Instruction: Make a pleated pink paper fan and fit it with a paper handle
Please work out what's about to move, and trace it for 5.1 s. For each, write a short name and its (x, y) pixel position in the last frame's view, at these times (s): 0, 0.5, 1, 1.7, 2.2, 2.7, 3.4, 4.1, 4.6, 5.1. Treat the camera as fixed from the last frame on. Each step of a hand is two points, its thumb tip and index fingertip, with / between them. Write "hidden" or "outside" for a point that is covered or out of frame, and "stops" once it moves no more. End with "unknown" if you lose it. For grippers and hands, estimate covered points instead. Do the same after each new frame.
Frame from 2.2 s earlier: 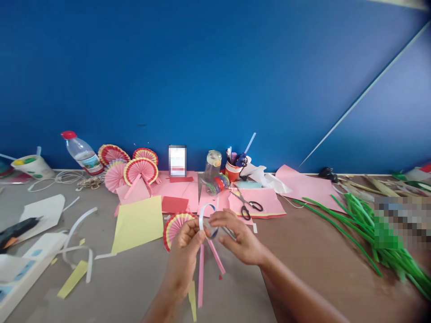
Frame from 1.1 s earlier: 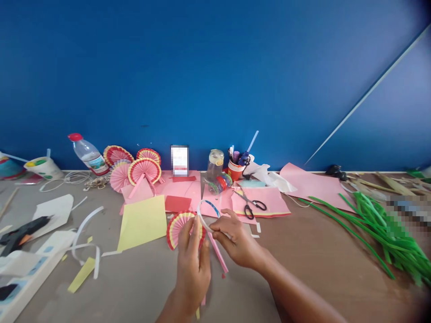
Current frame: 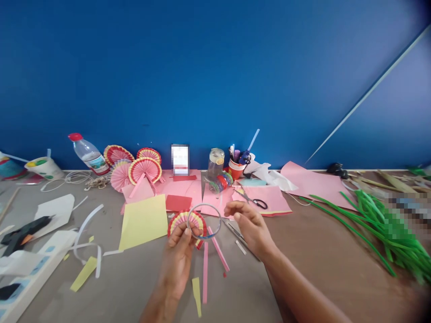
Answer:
thin roll of white double-sided tape: (204, 222) (202, 225) (202, 227) (207, 240) (213, 224) (215, 220) (215, 226) (230, 202) (226, 216) (226, 216)
left hand: (192, 227)/(193, 226) (196, 227)/(193, 230) (203, 227)/(199, 229) (192, 235)/(202, 228) (195, 240)/(196, 218) (205, 246)/(207, 238) (201, 244)/(205, 247) unknown
right hand: (234, 216)/(229, 209) (220, 228)/(214, 214) (204, 245)/(203, 243) (219, 252)/(207, 253) (213, 236)/(222, 251) (212, 235)/(217, 243) (227, 237)/(220, 244) (242, 216)/(236, 205) (214, 237)/(210, 242) (216, 238)/(214, 247)

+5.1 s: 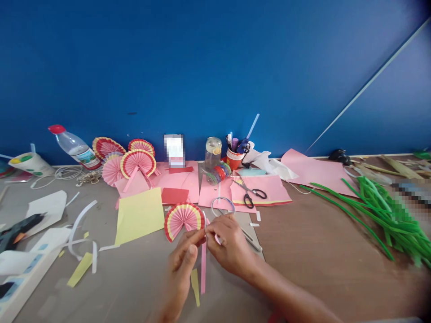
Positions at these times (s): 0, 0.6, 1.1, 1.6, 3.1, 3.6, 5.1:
narrow folded pink paper strip: (203, 265) (203, 265) (203, 265) (204, 263) (201, 252) (197, 237) (198, 236)
short piece of white tape: (205, 230) (204, 230) (206, 226) (208, 223) (212, 239) (199, 234) hidden
left hand: (196, 244)/(204, 230) (189, 239)/(200, 238) (179, 232)/(181, 225) (197, 259)/(201, 244) (198, 233)/(198, 239) (195, 234)/(200, 233) (197, 237)/(204, 234)
right hand: (211, 232)/(209, 241) (213, 230)/(208, 232) (226, 231)/(224, 238) (212, 254)/(207, 223) (212, 244)/(210, 240) (200, 234)/(198, 244) (201, 233)/(199, 240)

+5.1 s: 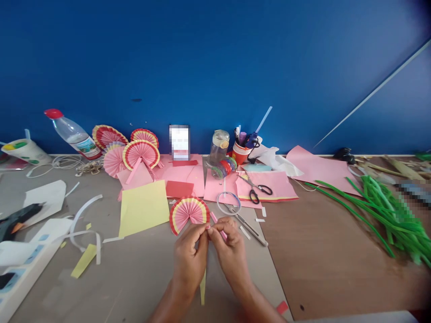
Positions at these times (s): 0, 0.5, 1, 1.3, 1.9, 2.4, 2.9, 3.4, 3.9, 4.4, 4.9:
narrow folded pink paper strip: (207, 231) (205, 217) (194, 212) (189, 211) (191, 204) (189, 191) (189, 195) (193, 197) (197, 200) (202, 199) hidden
left hand: (206, 231)/(213, 228) (203, 218)/(211, 215) (192, 209)/(196, 210) (186, 207)/(191, 210) (184, 204)/(189, 205) (183, 185)/(188, 191) (187, 192)/(190, 195) (187, 192)/(190, 196) (192, 197)/(192, 195) (197, 207)/(203, 198) (199, 207)/(204, 201)
right hand: (210, 227)/(207, 234) (204, 212)/(206, 221) (195, 206)/(197, 216) (192, 210)/(190, 215) (188, 204)/(190, 202) (211, 189)/(204, 187) (197, 196)/(196, 201) (202, 197)/(199, 199) (205, 199)/(201, 200) (206, 203)/(202, 206) (209, 204)/(205, 208)

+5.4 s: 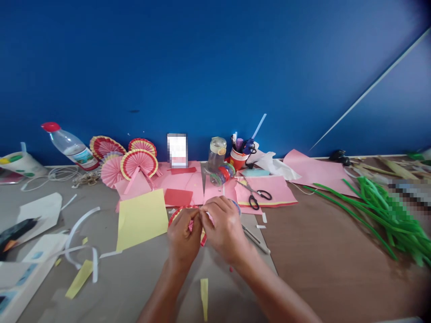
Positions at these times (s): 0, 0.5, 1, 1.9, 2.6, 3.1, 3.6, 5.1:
pleated pink fan with yellow and red rim: (191, 223) (191, 223) (191, 223) (191, 223) (189, 225) (191, 227) (168, 207) (184, 210)
narrow folded pink paper strip: hidden hidden hidden (207, 224) (207, 221) (207, 231) (222, 203) (183, 228)
left hand: (198, 214)/(204, 215) (198, 214)/(204, 215) (198, 216)/(205, 215) (190, 207)/(193, 211) (172, 230)/(171, 222) (186, 228)/(181, 234) (161, 216)/(155, 222) (182, 219)/(179, 218)
right hand: (205, 211)/(201, 216) (208, 212)/(203, 217) (210, 214)/(206, 218) (261, 192)/(260, 197) (205, 221)/(206, 227) (202, 219)/(204, 223) (221, 212)/(221, 219) (191, 237)/(188, 232)

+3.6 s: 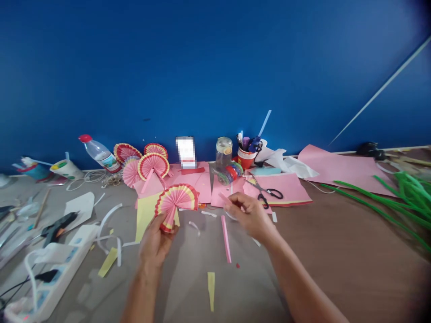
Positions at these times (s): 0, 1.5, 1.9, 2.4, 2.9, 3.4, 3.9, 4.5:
pleated pink fan with yellow and red rim: (176, 204) (189, 206) (185, 203) (182, 202) (183, 211) (180, 214) stops
narrow folded pink paper strip: (226, 200) (189, 223) (189, 222) (187, 231) (179, 238) stops
narrow folded pink paper strip: (226, 239) hidden hidden hidden (228, 252) (220, 238) (211, 239) (219, 253)
left hand: (170, 212)/(165, 217) (187, 214)/(185, 213) (186, 214)/(184, 210) (181, 211)/(177, 213) (176, 217)/(160, 205) (216, 210)/(219, 214) (216, 217)/(216, 206) (208, 213)/(210, 211)
right hand: (223, 208)/(224, 215) (195, 230)/(193, 226) (193, 235)/(187, 221) (214, 237)/(211, 241) (228, 233)/(217, 213) (221, 226)/(219, 204) (224, 214)/(214, 206) (221, 225)/(219, 230)

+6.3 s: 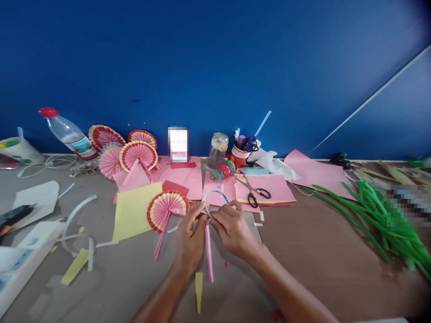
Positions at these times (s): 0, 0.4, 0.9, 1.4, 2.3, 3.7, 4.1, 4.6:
thin roll of white double-sided tape: (217, 205) (218, 204) (225, 206) (234, 183) (230, 187) stops
short piece of white tape: hidden hidden (207, 212) (213, 202) (213, 208) (213, 224) (219, 223) (232, 212)
left hand: (205, 215)/(204, 204) (205, 215)/(206, 214) (204, 215)/(206, 218) (200, 211)/(203, 208) (209, 219)/(214, 209) (210, 219)/(214, 227) (206, 217)/(214, 221) (209, 233)/(207, 216)
right hand: (213, 219)/(212, 226) (214, 216)/(215, 222) (231, 219)/(229, 225) (241, 196)/(240, 184) (219, 209)/(215, 216) (222, 221)/(206, 211) (225, 224)/(227, 232) (228, 242)/(229, 214)

